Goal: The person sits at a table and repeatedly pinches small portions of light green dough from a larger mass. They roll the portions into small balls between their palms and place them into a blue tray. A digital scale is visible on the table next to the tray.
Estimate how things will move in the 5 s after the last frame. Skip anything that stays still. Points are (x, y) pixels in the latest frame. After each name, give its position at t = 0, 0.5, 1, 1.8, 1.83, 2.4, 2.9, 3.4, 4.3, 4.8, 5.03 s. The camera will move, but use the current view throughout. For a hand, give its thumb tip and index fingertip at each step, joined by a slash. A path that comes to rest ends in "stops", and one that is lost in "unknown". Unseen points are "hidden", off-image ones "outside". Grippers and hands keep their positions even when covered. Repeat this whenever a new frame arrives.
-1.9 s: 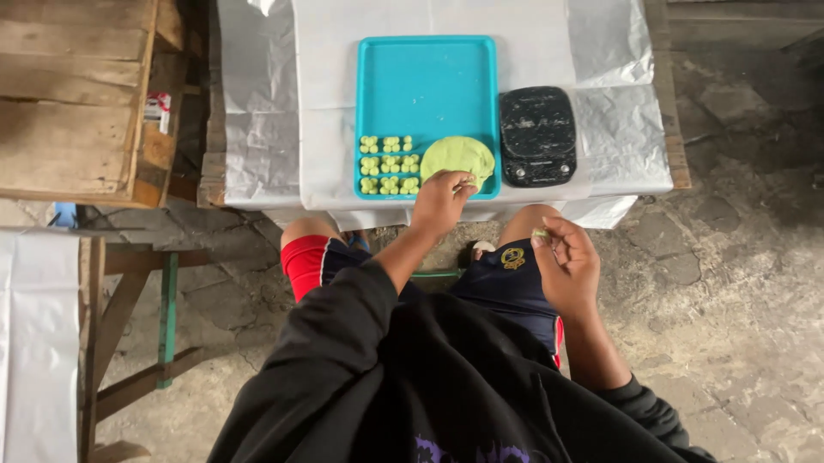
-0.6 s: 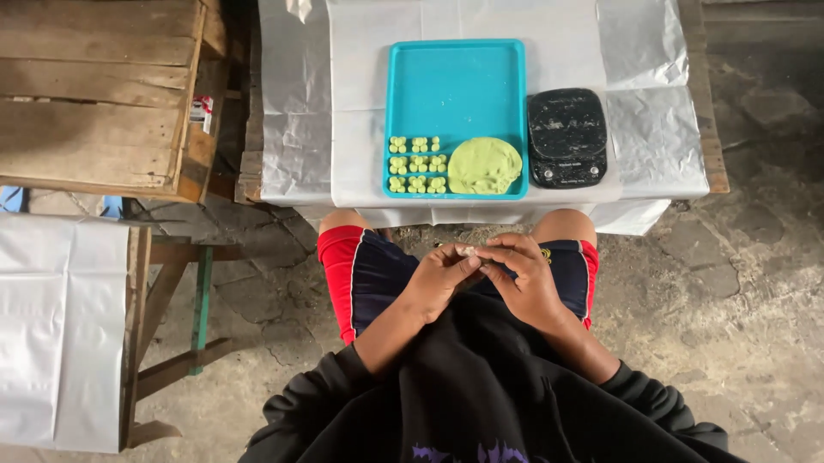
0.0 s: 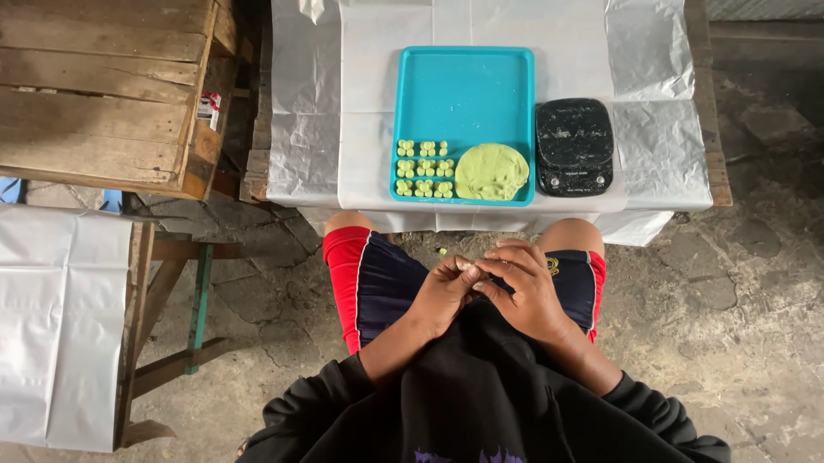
right hand: (476, 279)/(479, 260) (485, 270)/(482, 257) (491, 272)/(486, 260) (485, 270)/(481, 259) (487, 269)/(487, 256) (484, 274)/(482, 267) (488, 272)/(485, 263) (488, 273)/(485, 265) (486, 277)/(487, 263) (489, 272)/(486, 265) (493, 271)/(496, 263)

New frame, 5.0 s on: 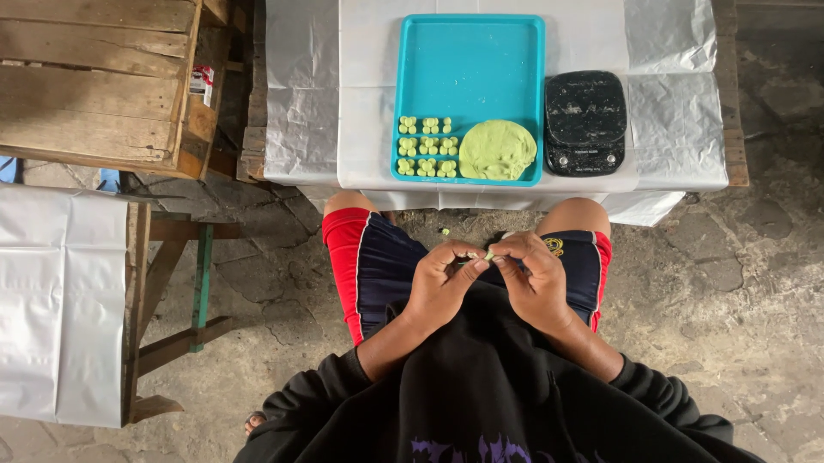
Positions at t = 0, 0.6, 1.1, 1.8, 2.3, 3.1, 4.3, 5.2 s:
left hand: (484, 260)/(482, 253) (482, 260)/(480, 252) (477, 250)/(478, 246) (481, 252)/(482, 250) (480, 253)/(481, 247) (486, 269)/(490, 248) (482, 241)/(485, 247) (415, 204)/(489, 225)
right hand: (498, 255)/(501, 246) (488, 263)/(487, 251) (484, 262)/(489, 255) (493, 257)/(499, 248) (487, 256)/(489, 243) (494, 255)/(494, 246) (485, 250)/(492, 229) (500, 215)/(503, 207)

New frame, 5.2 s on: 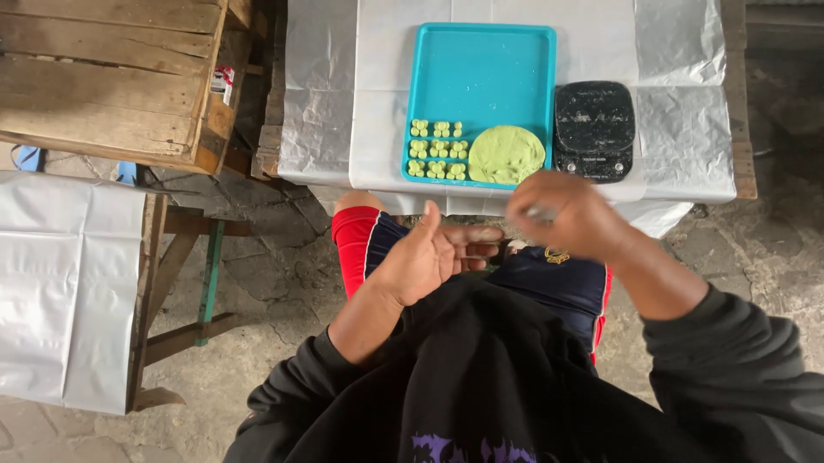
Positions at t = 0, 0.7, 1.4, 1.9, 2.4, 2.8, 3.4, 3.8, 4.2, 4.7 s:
small light green dough ball: hidden hidden hidden (456, 247) hidden hidden hidden hidden hidden (445, 220)
left hand: (425, 201)/(496, 225) (415, 190)/(493, 172) (391, 210)/(454, 172) (397, 188)/(477, 173) (401, 293)/(395, 213) (393, 184)/(474, 163) (428, 219)/(459, 172) (426, 189)/(506, 193) (414, 181)/(482, 176) (400, 162)/(485, 151)
right hand: (507, 214)/(510, 206) (433, 288)/(447, 188) (418, 249)/(444, 174) (449, 253)/(457, 143) (408, 215)/(422, 142) (415, 255)/(433, 160) (449, 247)/(490, 170) (428, 284)/(435, 193) (427, 256)/(433, 162) (446, 233)/(436, 214)

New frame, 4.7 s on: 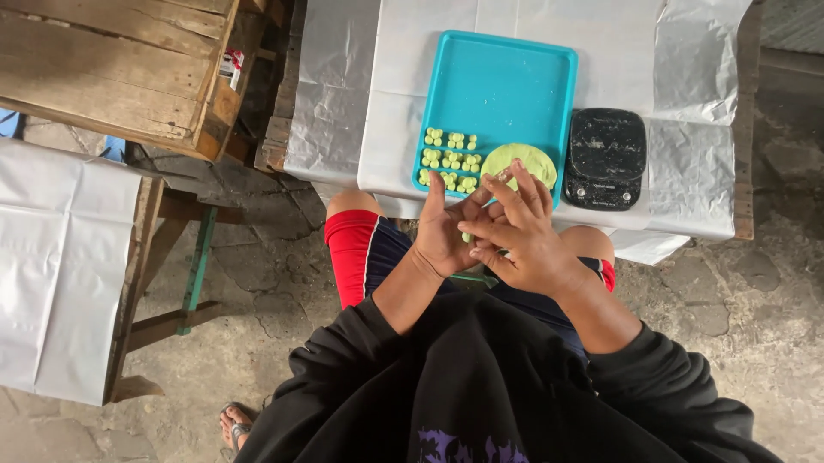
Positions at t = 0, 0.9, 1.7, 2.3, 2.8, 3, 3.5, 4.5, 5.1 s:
small light green dough ball: (466, 237) (464, 228) (476, 141) stops
small light green dough piece: hidden hidden hidden hidden hidden hidden (550, 194) (591, 162) (546, 209)
left hand: (423, 172)/(512, 170) (426, 171)/(492, 181) (467, 216)/(466, 230) (467, 218)/(469, 227) (510, 204)/(516, 182) (529, 203)/(542, 167) (541, 200)/(541, 192) (533, 203)/(538, 173) (516, 246)/(526, 246)
right hand: (464, 249)/(456, 230) (460, 239)/(462, 222) (481, 147)/(479, 142) (486, 139)/(484, 139) (529, 193)/(533, 181) (526, 191)/(532, 188) (552, 200)/(553, 188) (595, 172)/(595, 156) (517, 232)/(529, 181)

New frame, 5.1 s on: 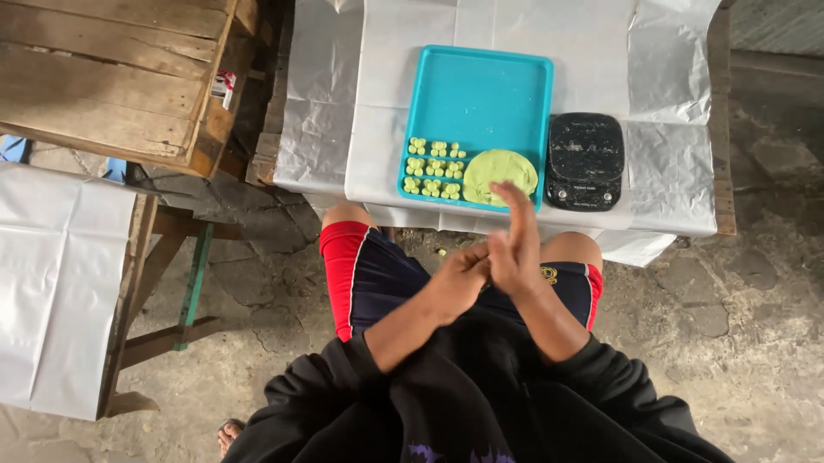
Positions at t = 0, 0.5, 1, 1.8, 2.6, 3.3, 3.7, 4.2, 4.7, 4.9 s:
small light green dough piece: (526, 215) (474, 268) (482, 243) (476, 246) (481, 262) (487, 257) (484, 256) (488, 256) (504, 260) (502, 257)
left hand: (497, 251)/(507, 250) (443, 231)/(503, 236) (478, 250)/(492, 240) (468, 241)/(480, 237) (469, 252)/(473, 246) (474, 252)/(482, 246) (473, 260)/(479, 233) (474, 250)/(487, 251) (492, 260)/(499, 250) (499, 260)/(502, 250)
right hand: (492, 237)/(502, 187) (480, 245)/(491, 180) (487, 255)/(495, 228) (484, 255)/(475, 252) (484, 264)/(485, 258) (480, 263)/(485, 260) (486, 258)/(487, 247) (487, 254)/(491, 244) (513, 254)/(521, 246) (518, 260)/(507, 254)

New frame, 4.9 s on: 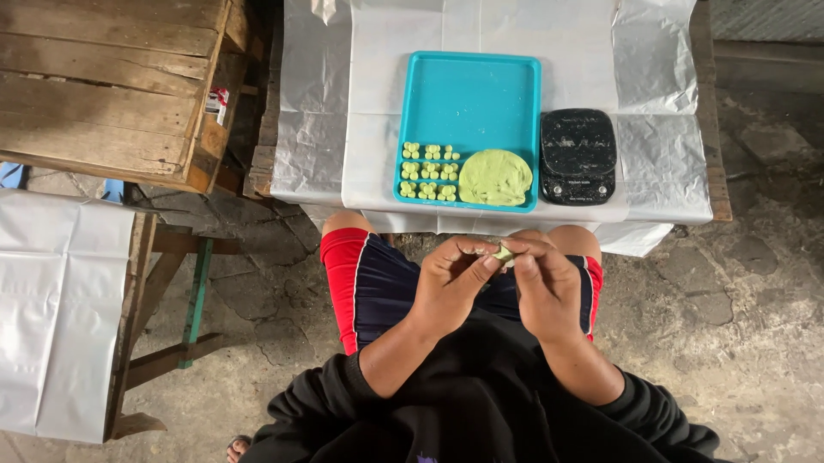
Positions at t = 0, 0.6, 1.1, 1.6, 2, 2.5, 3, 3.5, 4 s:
small light green dough piece: (503, 253) (492, 262) (497, 252) (503, 260) (495, 256) (483, 245) (487, 249) (484, 246) (493, 254)
left hand: (500, 256)/(503, 246) (491, 266)/(484, 259) (482, 258)/(485, 250) (493, 264)/(495, 250) (485, 257)/(481, 247) (477, 250)/(475, 242) (487, 254)/(487, 246) (481, 254)/(481, 244) (487, 255)/(489, 243)
right hand: (520, 255)/(508, 250) (499, 267)/(501, 256) (498, 258)/(505, 251) (510, 259)/(520, 241) (497, 261)/(496, 252) (490, 256)/(495, 251) (490, 257)/(491, 244) (500, 251)/(496, 245) (504, 253)/(500, 247)

